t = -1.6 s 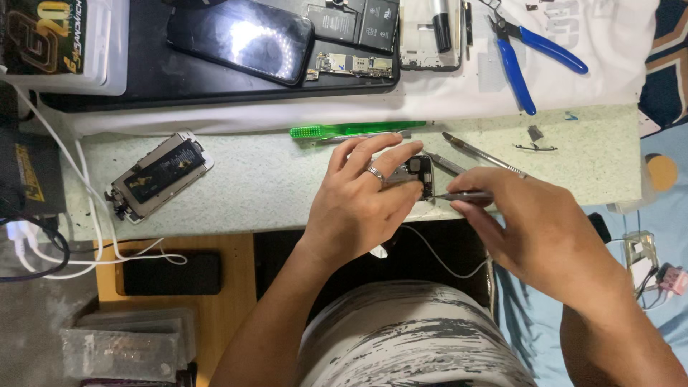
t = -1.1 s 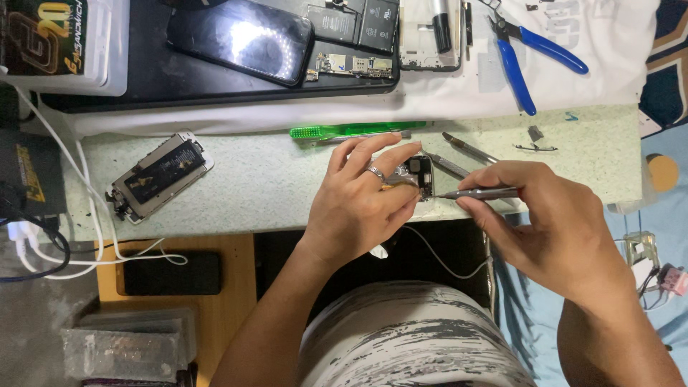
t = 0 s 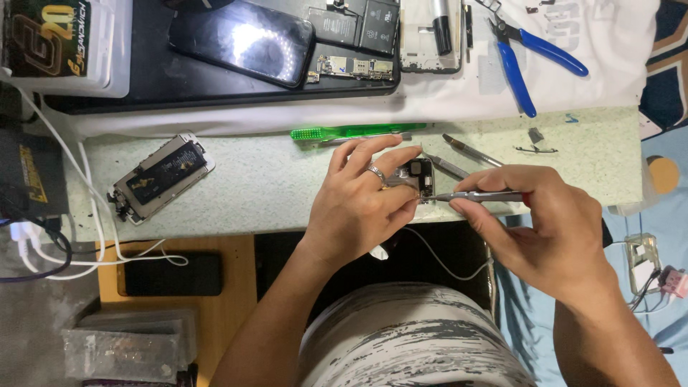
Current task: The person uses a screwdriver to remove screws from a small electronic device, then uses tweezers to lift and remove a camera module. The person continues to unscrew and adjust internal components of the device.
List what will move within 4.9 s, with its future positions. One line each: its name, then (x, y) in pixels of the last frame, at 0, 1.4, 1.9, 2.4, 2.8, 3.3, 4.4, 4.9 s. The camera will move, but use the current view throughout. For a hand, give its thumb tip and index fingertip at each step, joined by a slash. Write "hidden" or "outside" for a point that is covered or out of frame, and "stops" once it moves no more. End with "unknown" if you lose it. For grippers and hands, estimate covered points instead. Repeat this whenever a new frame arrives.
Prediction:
silver precision screwdriver with red cap: (479, 197) (545, 215) (548, 214) (544, 205) (505, 163) (475, 158) (464, 145) (462, 149)
left hand: (412, 201)/(404, 200) (518, 8)/(512, 10) (540, 9)/(529, 1) (546, 3)/(530, 1) (437, 190)/(422, 156) (418, 208)/(410, 166) (417, 210)/(405, 155) (418, 210)/(403, 153)
right hand: (461, 200)/(494, 177) (526, 222)/(569, 202) (529, 222)/(571, 203) (526, 210)/(567, 193) (496, 169)/(530, 145) (465, 163)/(489, 141) (441, 157)/(462, 137) (444, 165)/(455, 145)

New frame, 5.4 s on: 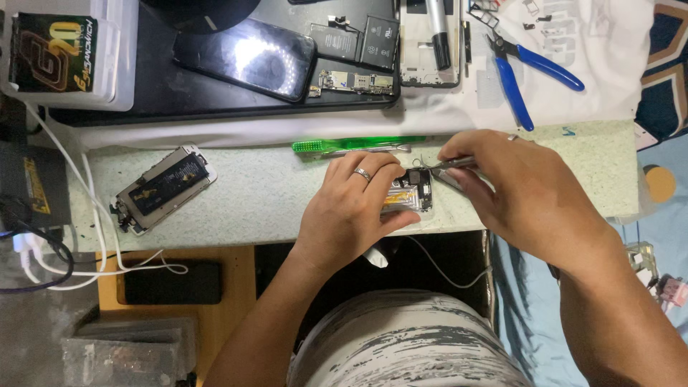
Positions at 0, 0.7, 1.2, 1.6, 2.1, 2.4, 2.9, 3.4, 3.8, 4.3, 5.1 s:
silver precision screwdriver with red cap: (464, 161) (478, 166) (480, 168) (487, 169) (491, 169) (479, 168) (479, 169) (486, 176) (476, 188) stops
left hand: (416, 222)/(399, 171) (417, 220)/(412, 174) (426, 218)/(412, 177) (425, 217)/(412, 172) (421, 188)/(414, 166) (421, 182)/(415, 170) (421, 181)/(415, 175) (418, 169)/(411, 174) (421, 163)/(411, 171) (429, 162)/(413, 167) (420, 166)/(402, 172)
right hand: (446, 179)/(453, 154) (463, 179)/(470, 153) (463, 173)/(484, 153) (465, 174)/(491, 154) (482, 171)/(517, 155) (467, 172)/(498, 157) (467, 170)/(499, 159) (475, 176)/(509, 165) (463, 189)/(492, 179) (463, 188)/(490, 185) (458, 191)/(489, 186)

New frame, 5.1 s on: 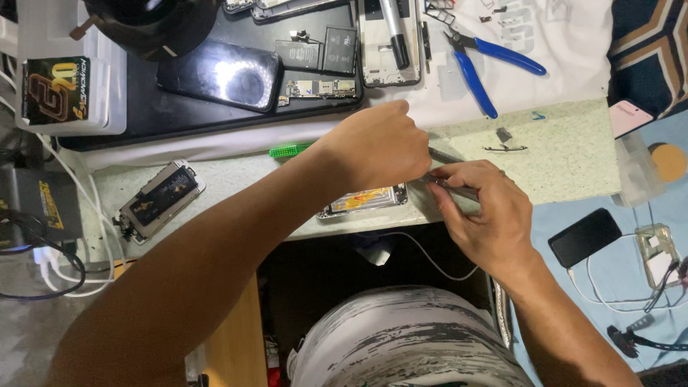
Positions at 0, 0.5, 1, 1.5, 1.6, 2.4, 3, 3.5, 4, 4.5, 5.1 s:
silver precision screwdriver with red cap: (445, 183) (445, 183) (462, 210) (471, 211) (467, 209) (458, 198) (455, 197) (455, 197) (459, 193) (456, 171) (430, 187)
small black flex-cable module: (396, 179) (396, 179) (396, 179) (396, 179) (396, 179) (396, 179) (396, 179) (389, 178) (390, 173) (392, 159) (388, 164)
left hand: (398, 165)/(381, 171) (400, 155)/(388, 160) (474, 31)/(481, 33) (485, 10)/(494, 8) (466, 25)/(481, 23) (371, 186)/(379, 173) (376, 179)/(372, 175) (367, 180)/(360, 177) (369, 173)/(361, 172) (363, 170)/(358, 164) (359, 170)/(360, 158)
right hand: (432, 186)/(457, 178) (433, 187)/(457, 179) (445, 209)/(475, 209) (455, 212)/(489, 213) (453, 212)/(487, 210) (447, 199)/(475, 194) (447, 200)/(472, 194) (447, 198)/(472, 192) (453, 195)/(475, 185) (427, 182)/(434, 138) (407, 172)/(406, 169)

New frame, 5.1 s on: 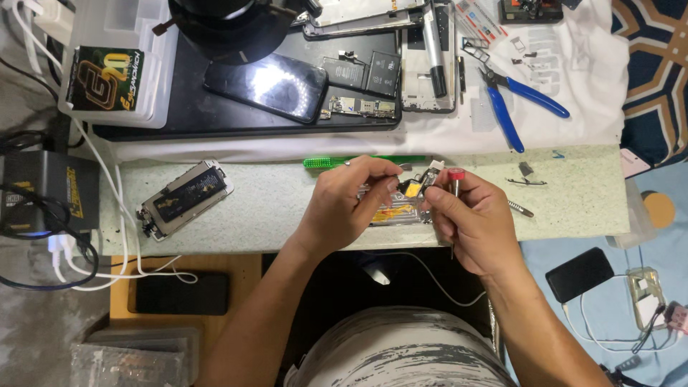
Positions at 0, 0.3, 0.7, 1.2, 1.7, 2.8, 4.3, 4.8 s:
silver precision screwdriver with red cap: (455, 206) (456, 204) (454, 206) (459, 203) (476, 199) (460, 199) (468, 200) (468, 201)
small black flex-cable module: (420, 182) (423, 179) (419, 182) (409, 178) (403, 165) (414, 175) (423, 163) (425, 169)
left hand: (393, 184)/(395, 173) (404, 203)/(405, 157) (399, 198)/(406, 155) (389, 181)/(403, 158) (386, 170)/(385, 132) (400, 186)/(407, 166) (397, 181)/(408, 161) (403, 183)/(405, 169)
right hand: (434, 191)/(433, 188) (437, 185)/(437, 190) (430, 192)/(429, 203) (449, 177)/(430, 185) (470, 178)/(451, 172) (436, 186)/(431, 173) (444, 182)/(441, 160) (442, 186)/(454, 149)

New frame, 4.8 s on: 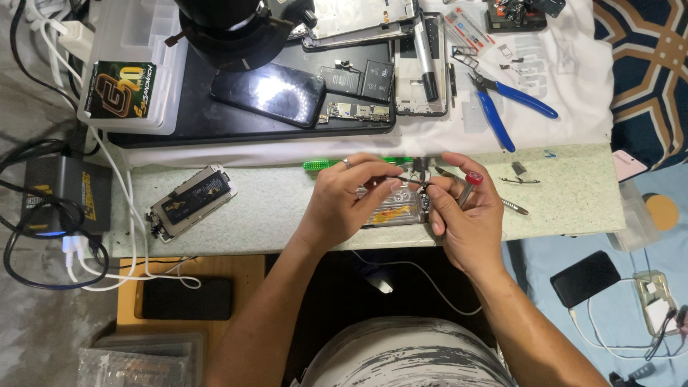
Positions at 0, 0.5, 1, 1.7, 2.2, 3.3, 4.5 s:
small black flex-cable module: (417, 172) (411, 172) (411, 173) (409, 177) (409, 178) (412, 184) (409, 185)
left hand: (397, 185)/(398, 172) (395, 184)/(396, 172) (397, 188)/(397, 173) (398, 193)/(392, 179) (396, 192)/(394, 179) (400, 202)/(398, 171) (395, 207)/(392, 153)
right hand: (435, 189)/(445, 155) (433, 192)/(444, 161) (434, 191)/(432, 176) (433, 192)/(430, 178) (436, 192)/(429, 183) (429, 197)/(433, 176) (425, 192)/(427, 192)

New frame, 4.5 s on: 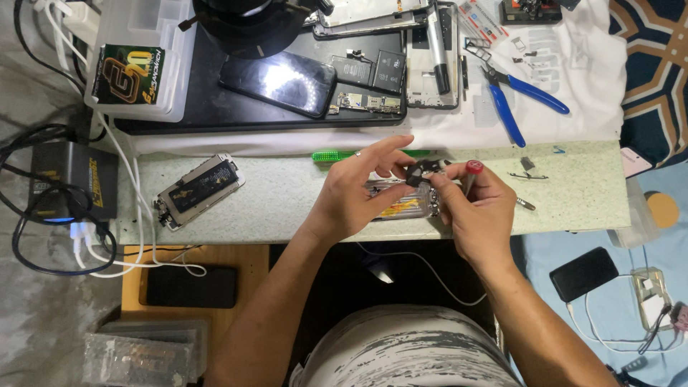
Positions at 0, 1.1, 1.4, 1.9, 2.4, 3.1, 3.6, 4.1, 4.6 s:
left hand: (408, 193)/(408, 137) (414, 198)/(426, 161) (414, 189)/(416, 162) (413, 197)/(415, 162) (412, 198)/(414, 152) (410, 196)/(411, 158) (409, 200)/(408, 186) (395, 200)/(404, 193) (407, 199)/(400, 187)

